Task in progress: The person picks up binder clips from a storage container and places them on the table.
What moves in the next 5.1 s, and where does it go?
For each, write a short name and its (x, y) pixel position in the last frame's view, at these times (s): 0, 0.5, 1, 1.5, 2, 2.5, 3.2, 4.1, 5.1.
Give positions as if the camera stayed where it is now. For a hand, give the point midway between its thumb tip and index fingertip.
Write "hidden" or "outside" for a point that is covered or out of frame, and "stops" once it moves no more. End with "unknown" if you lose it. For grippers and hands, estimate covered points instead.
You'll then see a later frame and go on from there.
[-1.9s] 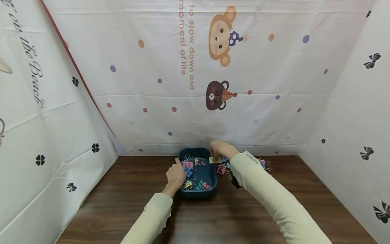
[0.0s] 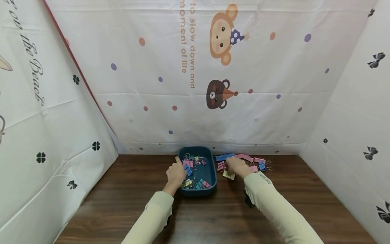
large pink binder clip: (188, 163) (188, 163) (188, 163) (188, 163) (185, 162) (187, 163) (194, 158) (219, 151) (246, 176)
right hand: (231, 175) (230, 164) (209, 153) (189, 158) (188, 163) (189, 161) (194, 155) (219, 148) (247, 174)

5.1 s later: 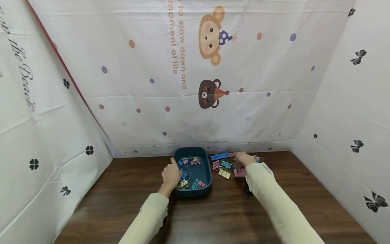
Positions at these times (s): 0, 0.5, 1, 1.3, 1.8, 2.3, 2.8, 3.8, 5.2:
teal binder clip: (196, 184) (196, 184) (196, 184) (196, 184) (196, 184) (195, 184) (194, 183) (199, 175) (251, 171)
right hand: (241, 171) (238, 170) (242, 155) (232, 148) (203, 162) (190, 187) (193, 188) (194, 177) (249, 172)

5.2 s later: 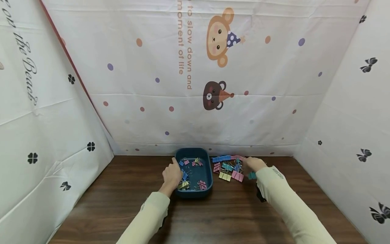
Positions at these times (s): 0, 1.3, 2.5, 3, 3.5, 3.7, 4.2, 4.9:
pink binder clip: (202, 185) (202, 185) hidden hidden (200, 184) (204, 181) (212, 170) (256, 168)
right hand: (251, 176) (233, 155) unknown

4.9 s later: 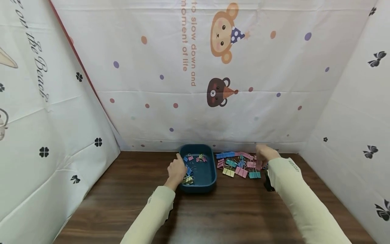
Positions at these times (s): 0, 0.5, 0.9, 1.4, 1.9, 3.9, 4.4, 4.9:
right hand: (260, 168) (270, 169) (268, 171) (268, 172) (249, 155) unknown

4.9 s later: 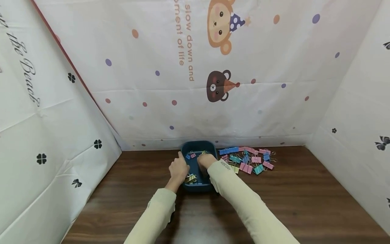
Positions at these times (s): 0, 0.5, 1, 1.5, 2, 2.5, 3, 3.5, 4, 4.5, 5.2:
blue binder clip: hidden hidden hidden (268, 156) (282, 160) (280, 161) (279, 162) stops

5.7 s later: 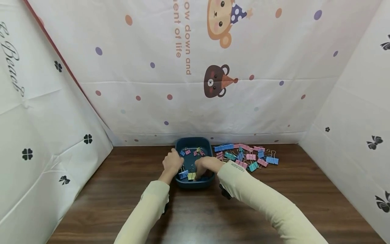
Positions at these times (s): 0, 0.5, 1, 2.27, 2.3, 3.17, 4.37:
blue binder clip: hidden (204, 176) (209, 168) (231, 177) (231, 177) (232, 174) (232, 174)
right hand: (199, 179) (199, 180) (201, 169) (226, 176) (226, 176) (220, 159) (195, 180)

